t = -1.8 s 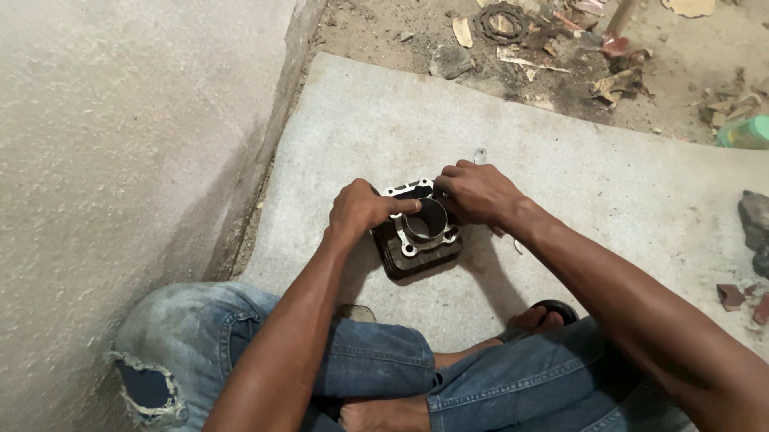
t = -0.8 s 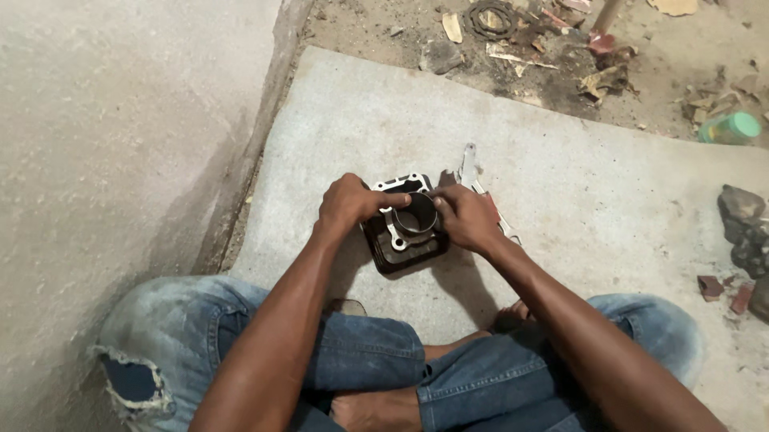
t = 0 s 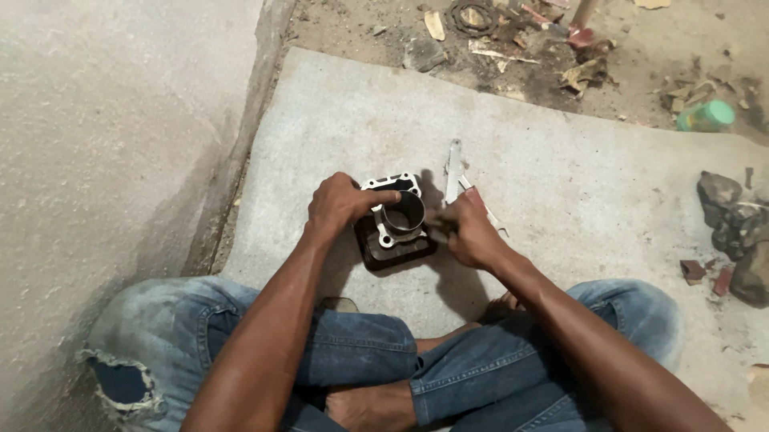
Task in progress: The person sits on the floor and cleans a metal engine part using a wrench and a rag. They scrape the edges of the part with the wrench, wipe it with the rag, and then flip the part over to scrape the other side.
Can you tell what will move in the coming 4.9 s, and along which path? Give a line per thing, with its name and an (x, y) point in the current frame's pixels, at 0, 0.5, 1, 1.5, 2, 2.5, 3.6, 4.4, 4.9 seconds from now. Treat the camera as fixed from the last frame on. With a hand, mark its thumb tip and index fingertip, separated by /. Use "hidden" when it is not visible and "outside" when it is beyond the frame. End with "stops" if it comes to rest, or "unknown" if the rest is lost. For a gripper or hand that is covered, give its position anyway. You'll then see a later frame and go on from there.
black and silver engine cylinder block: (395, 222) (396, 218) (388, 205) (392, 204) (391, 203) (385, 208) (382, 198) (400, 198) (399, 210)
dirty brown rag: (435, 212) (432, 213) (428, 200) (420, 170) (421, 153) (423, 200) (406, 237) (389, 205) (436, 208)
left hand: (394, 200)/(360, 210) (394, 199)/(353, 209) (388, 194)/(341, 207) (391, 192)/(343, 206) (391, 192)/(344, 207) (388, 201)/(359, 225) (396, 195)/(415, 230) (370, 197)/(356, 203) (390, 190)/(365, 216)
right hand: (437, 230)/(423, 225) (432, 222)/(428, 206) (434, 222)/(417, 209) (433, 202)/(416, 169) (431, 193)/(425, 166) (419, 221)/(414, 206) (399, 227)/(402, 233) (400, 251)/(387, 220) (459, 220)/(436, 205)

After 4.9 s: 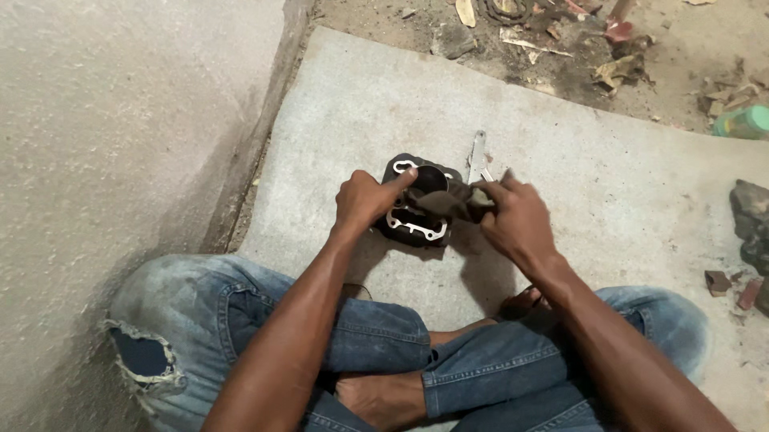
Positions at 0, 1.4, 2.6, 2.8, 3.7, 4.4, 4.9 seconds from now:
dirty brown rag: (459, 200) (477, 189) (436, 237) (485, 221) (493, 244) stops
left hand: (413, 179)/(384, 204) (427, 180)/(398, 178) (405, 280)/(391, 265) (409, 266)/(396, 252) (415, 192)/(402, 183) (397, 173)/(398, 173) (388, 171)/(379, 164)
right hand: (483, 214)/(460, 197) (479, 193)/(482, 185) (457, 251)/(455, 223) (432, 252)/(419, 234) (403, 229)/(413, 207) (417, 216)/(429, 222) (415, 216)/(431, 235)

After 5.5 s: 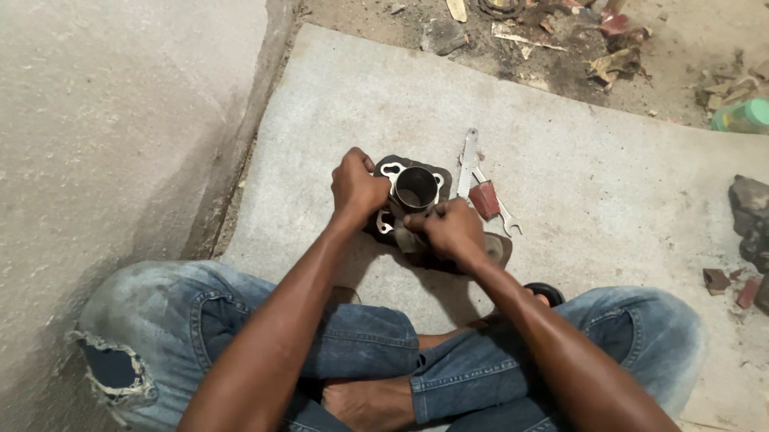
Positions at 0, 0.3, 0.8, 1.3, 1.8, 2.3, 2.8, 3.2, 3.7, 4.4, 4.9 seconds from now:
black and silver engine cylinder block: (410, 198) (416, 199) (410, 199) (409, 202) (410, 203) (411, 202) (407, 204) (424, 205) stops
dirty brown rag: (481, 250) (447, 243) (443, 244) (444, 253) (449, 247) (450, 255) (446, 249) (443, 253) (506, 243) stops
flat steel scraper blade: (467, 162) (467, 162) (467, 162) (467, 162) (467, 162) (467, 162) (467, 162) (467, 162) (467, 162) (467, 162) (489, 169)
left hand: (376, 183)/(368, 173) (390, 195)/(389, 185) (395, 208)/(381, 197) (398, 221)/(372, 181) (402, 211)/(381, 174) (408, 201)/(390, 173) (404, 191)/(388, 176) (426, 187)/(443, 205) (442, 185)/(421, 178) (563, 419)/(562, 400) outside
right hand: (409, 222)/(429, 235) (433, 213)/(447, 219) (433, 212)/(446, 219) (439, 211)/(444, 205) (439, 197)/(448, 193) (426, 218)/(427, 212) (437, 196)/(441, 193) (433, 211)/(443, 196) (542, 195)/(533, 186) (483, 190)/(493, 190) (478, 194)/(490, 194)

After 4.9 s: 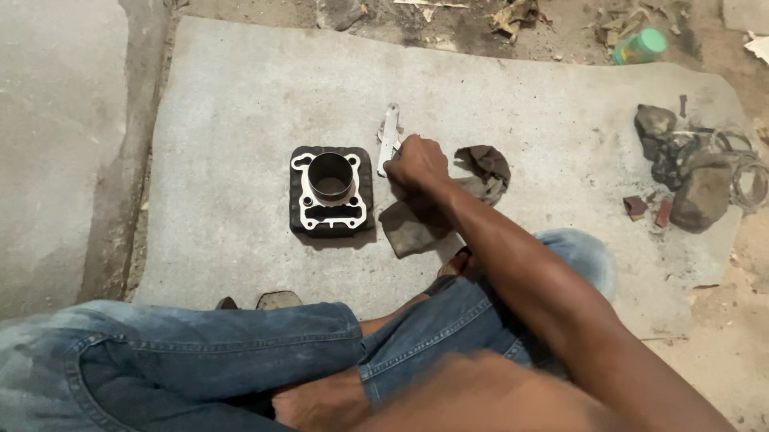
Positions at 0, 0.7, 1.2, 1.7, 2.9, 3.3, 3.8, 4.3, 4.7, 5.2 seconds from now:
black and silver engine cylinder block: (332, 192) (332, 192) (332, 192) (332, 192) (334, 194) (309, 211) (302, 195) (308, 194) stops
dirty brown rag: (433, 216) (450, 200) (405, 143) (410, 137) (492, 158) stops
flat steel scraper blade: (388, 139) (421, 102) (457, 93) (448, 93) (404, 110) (415, 105) (391, 117) (363, 114) stops
left hand: outside (417, 228)/(417, 213) (394, 131)/(404, 136) (405, 124)/(412, 138) (346, 206)/(307, 166) (308, 213)/(310, 181) (319, 202)/(276, 174) (305, 139)/(277, 140) stops
right hand: (390, 167)/(404, 165) (408, 139)/(415, 141) (424, 123)/(426, 128) (421, 123)/(419, 128) (386, 143)/(387, 140) (394, 135)/(395, 135) (371, 144)/(374, 148) (347, 145)/(352, 148) (344, 150)/(354, 154) (349, 142)/(355, 150)

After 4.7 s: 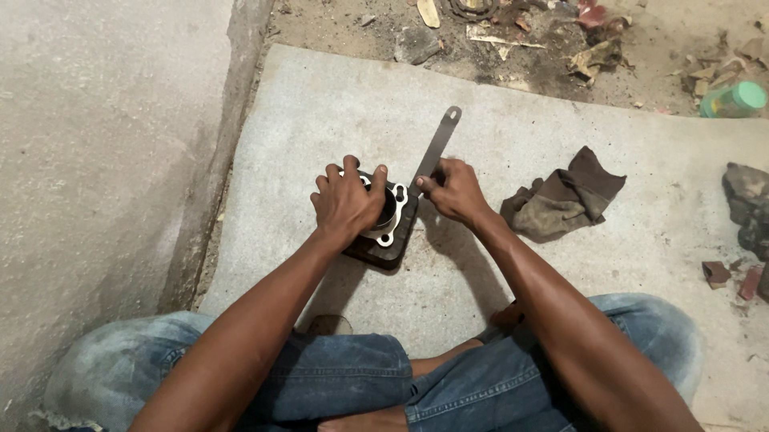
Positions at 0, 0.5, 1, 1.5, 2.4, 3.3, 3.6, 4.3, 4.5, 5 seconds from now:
flat steel scraper blade: (436, 149) (438, 148) (456, 131) (432, 150) (476, 119) (437, 148) (435, 153) (447, 146) (454, 157) (422, 184)
silver open-ended wrench: (493, 219) (493, 219) (493, 219) (493, 219) hidden hidden hidden hidden hidden (482, 196)
right hand: (417, 181)/(425, 185) (423, 173)/(427, 180) (434, 161)/(433, 169) (420, 177)/(422, 185) (435, 158)/(432, 165) (420, 179)/(422, 184) (421, 186)/(422, 186) (425, 181)/(427, 185) (444, 198)/(445, 199) (501, 221)/(503, 214)

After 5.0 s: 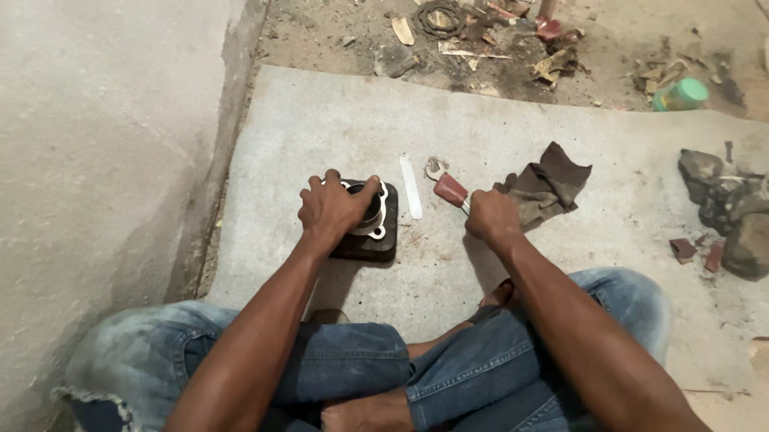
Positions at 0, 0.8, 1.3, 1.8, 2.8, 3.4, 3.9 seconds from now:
silver open-ended wrench: (457, 194) (401, 191) (414, 172) (420, 157) (423, 148) (403, 166) (398, 177)
left hand: (378, 183)/(335, 184) (346, 175)/(313, 188) (344, 177)/(321, 193) stops
right hand: (477, 219)/(479, 214) (425, 199)/(419, 187) (434, 186)/(433, 186) (426, 193)/(428, 191) (429, 180)/(425, 188) (422, 190)/(425, 193) (417, 209)/(421, 212)

